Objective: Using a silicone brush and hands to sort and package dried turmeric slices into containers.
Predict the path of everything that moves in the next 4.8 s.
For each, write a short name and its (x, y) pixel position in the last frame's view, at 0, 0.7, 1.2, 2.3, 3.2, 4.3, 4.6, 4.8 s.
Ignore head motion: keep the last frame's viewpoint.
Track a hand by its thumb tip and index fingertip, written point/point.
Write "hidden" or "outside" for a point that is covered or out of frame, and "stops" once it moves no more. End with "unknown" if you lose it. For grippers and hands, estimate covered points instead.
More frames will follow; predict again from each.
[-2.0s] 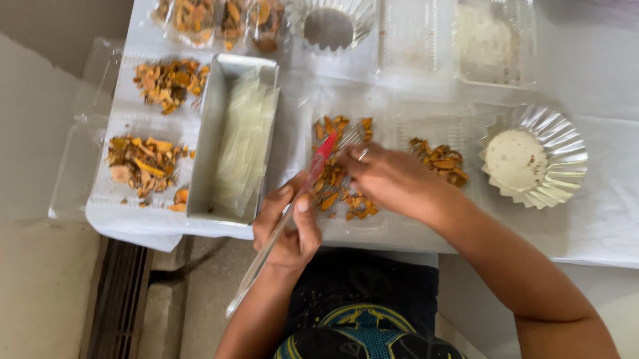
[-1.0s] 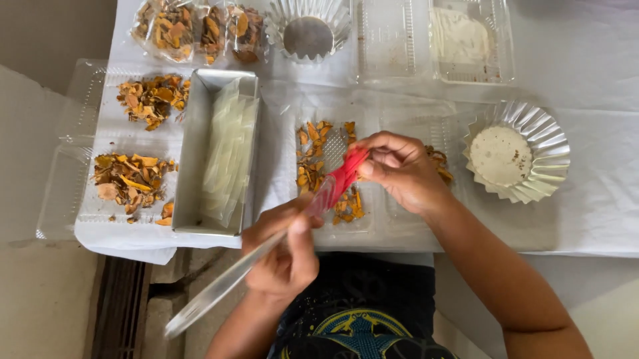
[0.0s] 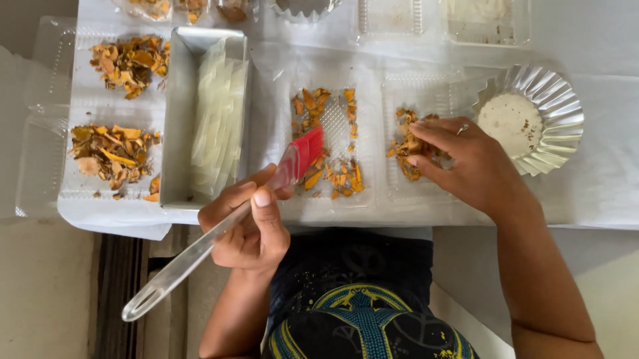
red silicone brush with clear handle: (238, 216) (221, 225) (224, 228) (275, 217) (240, 217) (251, 218) (250, 221) (247, 223)
pinch of dried turmeric slices: hidden hidden (325, 160) (370, 136) hidden hidden hidden hidden
left hand: (264, 191)/(257, 188) (243, 196)/(231, 196) (246, 199)/(234, 199) (303, 191)/(304, 193) (262, 191)/(253, 192) (274, 191)/(264, 192) (276, 197)/(265, 195) (272, 204)/(260, 195)
right hand: (415, 156)/(415, 128) (310, 176)/(311, 155) (334, 165)/(331, 158) (376, 132)/(371, 116) (308, 138)/(313, 103) (342, 185)/(331, 160) (350, 167)/(341, 172) (343, 168)/(336, 165)

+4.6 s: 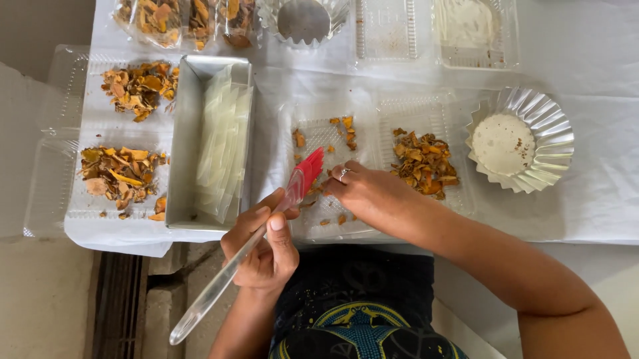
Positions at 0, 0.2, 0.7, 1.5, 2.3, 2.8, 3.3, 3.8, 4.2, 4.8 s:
red silicone brush with clear handle: (254, 239) (251, 241) (262, 244) (281, 253) (283, 234) (273, 229) (269, 230) (275, 227) (277, 227) (280, 229)
pinch of dried turmeric slices: hidden (331, 180) (362, 156) (419, 165) hidden hidden hidden hidden hidden hidden
left hand: (279, 215)/(268, 213) (275, 223)/(263, 213) (291, 230)/(285, 218) (287, 251)/(286, 232) (296, 220)/(287, 212) (282, 221)/(268, 213) (278, 225)/(242, 216) (285, 223)/(246, 211) (290, 223)/(253, 214) (293, 221)/(259, 210)
right hand: (350, 183)/(341, 187) (343, 184)/(336, 182) (369, 165)/(369, 151) (426, 166)/(422, 156) (344, 168)/(328, 155) (337, 164)/(325, 151) (312, 197)/(309, 173) (331, 200)/(328, 195) (353, 152)/(344, 134) (360, 203)/(348, 166)

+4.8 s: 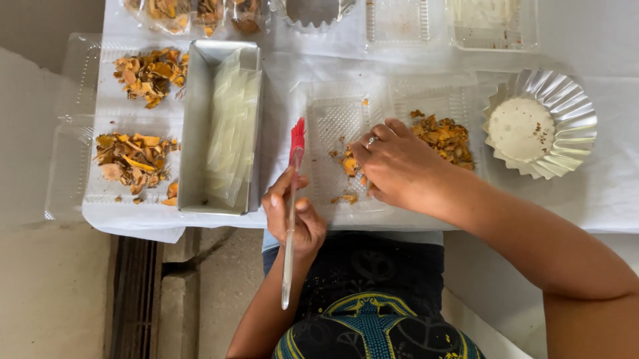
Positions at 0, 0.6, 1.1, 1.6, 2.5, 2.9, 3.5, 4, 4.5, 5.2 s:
red silicone brush with clear handle: (292, 209) (289, 229) (270, 241) (281, 227) (279, 200) (299, 199) stops
pinch of dried turmeric slices: (352, 163) (345, 156) (344, 167) (375, 136) (432, 145) hidden hidden hidden hidden hidden
left hand: (304, 202)/(271, 190) (301, 225)/(266, 202) (281, 233)/(256, 213) (311, 202)/(317, 191) (297, 191)/(285, 182) (312, 185)/(302, 169) (311, 188)/(299, 172) (314, 188)/(303, 173) (313, 188)/(301, 172) (312, 191)/(298, 177)
right hand: (371, 188)/(360, 151) (356, 182)/(341, 163) (357, 170)/(344, 168) (387, 137)/(378, 123) (432, 153)/(435, 118) (373, 117)/(365, 99) (379, 129)/(370, 112) (376, 173)/(376, 161) (345, 196)/(339, 162) (366, 191)/(366, 147)

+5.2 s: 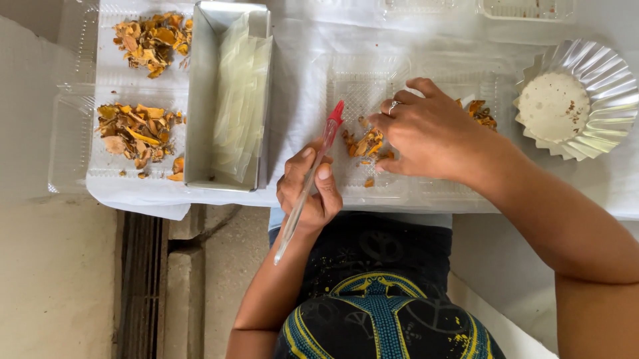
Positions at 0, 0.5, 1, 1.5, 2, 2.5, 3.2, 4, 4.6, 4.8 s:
red silicone brush with clear handle: (309, 181) (308, 181) (308, 180) (309, 185) (280, 204) (294, 191) (300, 184) (316, 183) stops
pinch of dried turmeric slices: (367, 144) (372, 146) (376, 148) (368, 161) (380, 122) (392, 106) (445, 129) hidden hidden hidden
left hand: (325, 169)/(309, 153) (324, 168)/(310, 153) (326, 171)/(311, 154) (326, 173)/(311, 158) (297, 196)/(279, 174) (320, 175)/(325, 159) (317, 176)/(305, 163) (332, 170)/(321, 157) stops
right hand: (379, 170)/(380, 124) (371, 151)/(370, 144) (381, 176)/(366, 137) (393, 167)/(377, 170) (387, 123)/(376, 114) (397, 108)/(395, 101) (428, 142)/(426, 113) (368, 166)/(365, 151) (388, 167)/(382, 144) (387, 162)/(384, 157)

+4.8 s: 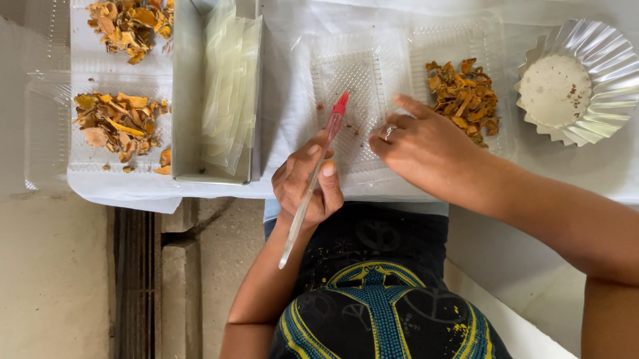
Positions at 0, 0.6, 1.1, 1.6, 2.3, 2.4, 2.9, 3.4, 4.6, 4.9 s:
red silicone brush with clear handle: (315, 177) (318, 176) (302, 206) (282, 205) (307, 176) (306, 173) (292, 171) (293, 170) (303, 171) (337, 150)
pinch of dried turmeric slices: (381, 137) (384, 119) (387, 100) (410, 89) hidden hidden hidden hidden hidden hidden
left hand: (331, 164)/(319, 150) (333, 164)/(323, 149) (320, 205)/(310, 180) (308, 189)/(318, 184) (321, 164)/(313, 156) (321, 161)/(314, 154) (301, 163)/(291, 152) (302, 162)/(291, 152) (320, 170)/(316, 153) (350, 145)/(353, 125)
right hand: (384, 151)/(380, 146) (387, 159)/(384, 166) (392, 107)/(387, 98) (413, 94)/(411, 84) (383, 148)/(382, 146) (382, 145)/(381, 149) (348, 159)/(347, 130) (360, 158)/(353, 156) (455, 124)/(455, 116) (435, 201)/(436, 167)

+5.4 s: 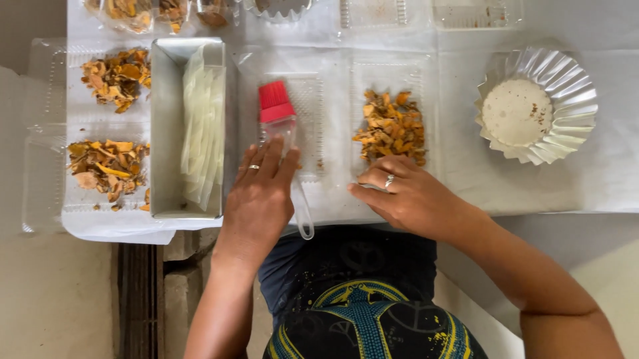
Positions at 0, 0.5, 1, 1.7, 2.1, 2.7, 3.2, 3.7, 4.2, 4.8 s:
small clear plastic bag: hidden hidden (203, 136) (437, 223) (456, 192) (406, 226) (435, 220) (563, 115) (500, 131) (467, 116)
fluted metal tin: (536, 106) (536, 106) (536, 106) (536, 106) (536, 106) (536, 106) (536, 106) (536, 106) (519, 116) (489, 122)
left hand: (290, 168)/(295, 151) (254, 164)/(245, 153) (199, 139)/(190, 152) (418, 251)/(406, 244) (436, 244)/(418, 239) (408, 224)/(418, 203) (423, 222)/(416, 183) (350, 140)/(396, 114) (341, 138)/(384, 116) (364, 135)/(381, 125)
right hand: (361, 195)/(352, 191) (360, 197)/(347, 183) (382, 187)/(376, 173) (493, 267)/(455, 110) (434, 232)/(479, 103) (390, 235)/(413, 185) (419, 239)/(455, 186) (510, 143)/(579, 68) (487, 160)/(467, 111) (447, 157)/(446, 75)

